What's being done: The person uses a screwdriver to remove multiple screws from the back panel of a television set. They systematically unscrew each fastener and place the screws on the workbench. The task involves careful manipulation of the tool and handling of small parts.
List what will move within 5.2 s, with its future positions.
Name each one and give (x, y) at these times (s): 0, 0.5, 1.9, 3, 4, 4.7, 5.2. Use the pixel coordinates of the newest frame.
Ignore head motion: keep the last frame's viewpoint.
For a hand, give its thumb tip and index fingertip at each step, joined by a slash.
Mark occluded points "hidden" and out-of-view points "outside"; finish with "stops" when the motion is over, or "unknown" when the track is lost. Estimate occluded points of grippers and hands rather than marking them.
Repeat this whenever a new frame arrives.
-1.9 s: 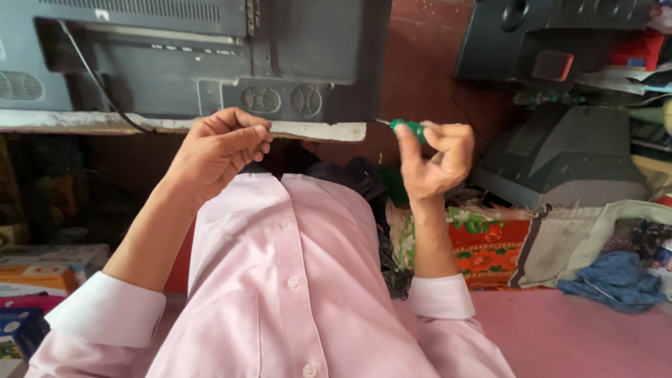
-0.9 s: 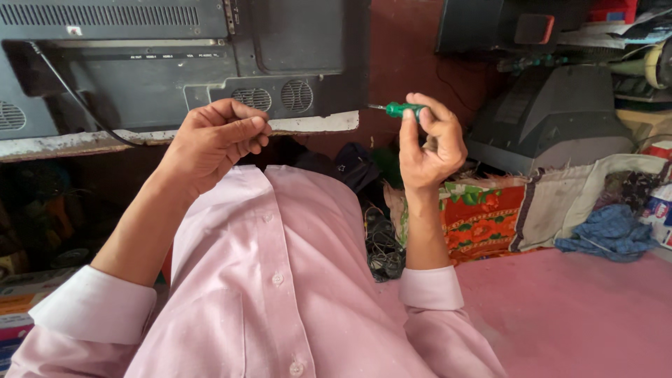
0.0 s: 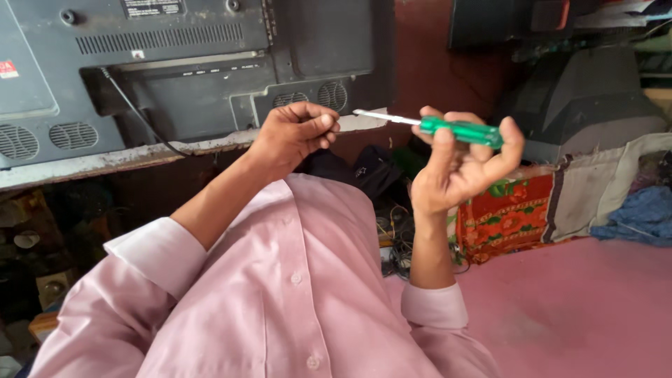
green-handled screwdriver: (441, 127) (443, 118) (434, 78) (429, 75) stops
left hand: (326, 116)/(332, 117) (348, 110)/(353, 111) (321, 109)/(330, 111) (320, 120)/(334, 131) (312, 121)/(331, 125) (317, 131)/(330, 130) (317, 128)/(319, 129)
right hand: (445, 128)/(503, 121) (440, 121)/(499, 105) (427, 83)/(454, 67) (414, 76)/(449, 54) (431, 68)/(451, 85) (424, 70)/(452, 84) (434, 65)/(455, 82)

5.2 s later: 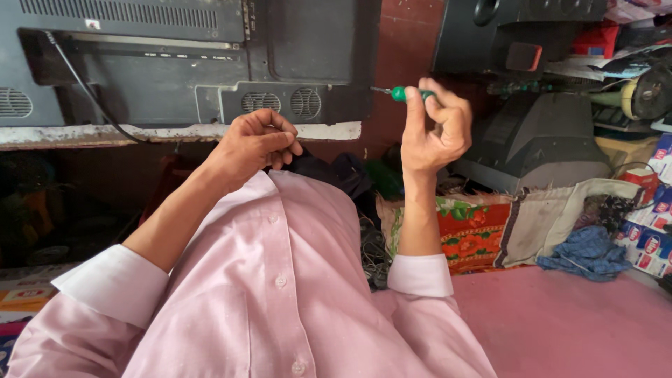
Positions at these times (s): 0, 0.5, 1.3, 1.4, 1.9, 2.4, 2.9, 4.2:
green-handled screwdriver: (403, 93) (406, 92) (403, 95) (406, 91) (404, 94) (404, 92) (405, 95) (400, 116)
left hand: (290, 133)/(291, 134) (291, 130)/(291, 133) (292, 130)/(294, 133) (292, 130)/(294, 133) (293, 130)/(296, 132) (297, 129)/(299, 131) (303, 128)/(306, 131) (310, 115)/(313, 112)
right hand: (412, 89)/(430, 108) (405, 93)/(428, 104) (410, 87)/(430, 107) (407, 89)/(428, 104) (413, 85)/(431, 105) (411, 89)/(425, 100) (411, 89)/(429, 107) (401, 116)/(456, 104)

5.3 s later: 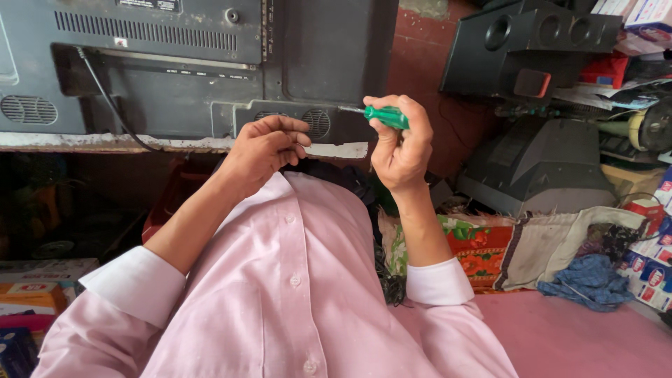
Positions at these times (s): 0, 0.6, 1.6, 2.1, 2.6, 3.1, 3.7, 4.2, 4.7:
green-handled screwdriver: (379, 114) (358, 110) (364, 107) (360, 107) (364, 103) (366, 107) (370, 110) (368, 107) (366, 104)
left hand: (289, 136)/(303, 128) (292, 131)/(301, 129) (283, 129)/(289, 127) (268, 135)/(263, 136) (268, 138)/(268, 136) (237, 136)/(241, 140) (222, 138)/(224, 140) (231, 133)/(233, 133) (173, 101)/(175, 99)
right hand: (376, 117)/(403, 101) (351, 114)/(367, 93) (356, 101)/(384, 110) (362, 101)/(385, 115) (369, 101)/(390, 111) (367, 89)/(392, 112) (379, 94)/(398, 118) (381, 99)/(395, 112) (378, 101)/(391, 110)

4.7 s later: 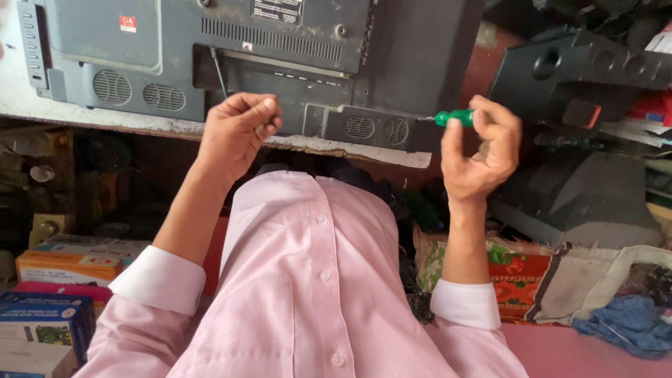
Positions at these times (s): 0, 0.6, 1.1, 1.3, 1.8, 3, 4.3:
green-handled screwdriver: (449, 119) (453, 118) (434, 129) (434, 127) (427, 122) (400, 90) (392, 85)
left hand: (269, 103)/(270, 101) (314, 127)/(318, 124) (347, 120)/(351, 120) (348, 118)/(351, 119) (346, 114)/(350, 114) (319, 107)/(330, 114) (310, 112)/(313, 115)
right hand: (461, 117)/(474, 126) (453, 120)/(485, 119) (437, 132)/(497, 122) (434, 127)/(493, 117) (423, 126)/(473, 105) (386, 92)/(415, 65) (398, 72)/(422, 87)

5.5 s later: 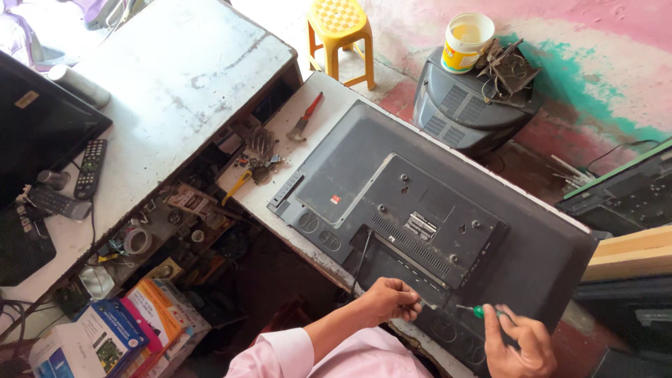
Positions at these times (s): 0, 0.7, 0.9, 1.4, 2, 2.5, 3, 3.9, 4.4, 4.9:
green-handled screwdriver: (480, 312) (483, 317) (482, 311) (480, 313) (479, 313) (479, 312) (477, 313) (515, 319) (522, 319) (522, 314)
left hand: (415, 294)/(414, 298) (417, 291)/(417, 295) (420, 291)/(418, 295) (421, 288)/(420, 291) (424, 286)/(423, 290) (427, 286)/(425, 290) (432, 289)/(431, 292) (444, 289)/(446, 291) (446, 283)/(449, 285) (449, 284)/(451, 286)
right hand: (489, 307)/(506, 328) (490, 310)/(508, 330) (483, 315)/(499, 322) (484, 311)/(502, 325) (482, 312)/(497, 323) (482, 314)/(498, 325) (479, 317)/(493, 329) (512, 318)/(555, 321) (527, 316)/(570, 326) (518, 310)/(571, 315)

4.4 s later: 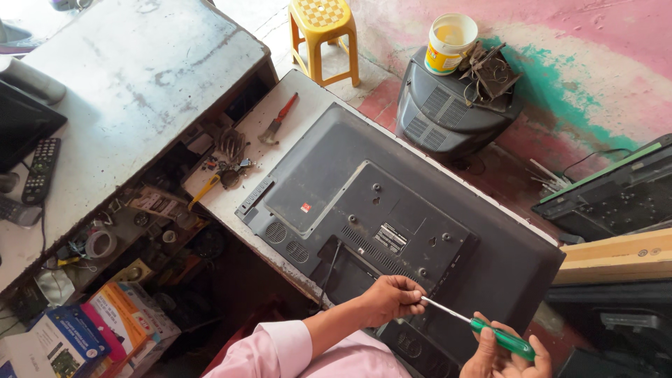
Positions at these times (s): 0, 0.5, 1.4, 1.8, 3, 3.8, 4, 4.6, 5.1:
green-handled screwdriver: (487, 331) (486, 328) (530, 289) (525, 257) (504, 238) (508, 236) (503, 233) (501, 234) (499, 238)
left hand: (418, 291)/(421, 293) (420, 292)/(422, 294) (399, 306)/(406, 305) (391, 309)/(399, 308) (401, 293)/(404, 300) (402, 294)/(406, 299) (402, 295)/(405, 300) (399, 300)/(404, 305) (402, 301)/(407, 306)
right hand: (492, 328)/(531, 339) (483, 323)/(532, 330) (526, 287)/(561, 285) (520, 248)/(549, 240) (512, 232)/(526, 221) (515, 220)/(531, 237) (511, 225)/(524, 235) (508, 226)/(521, 243) (502, 227)/(521, 245)

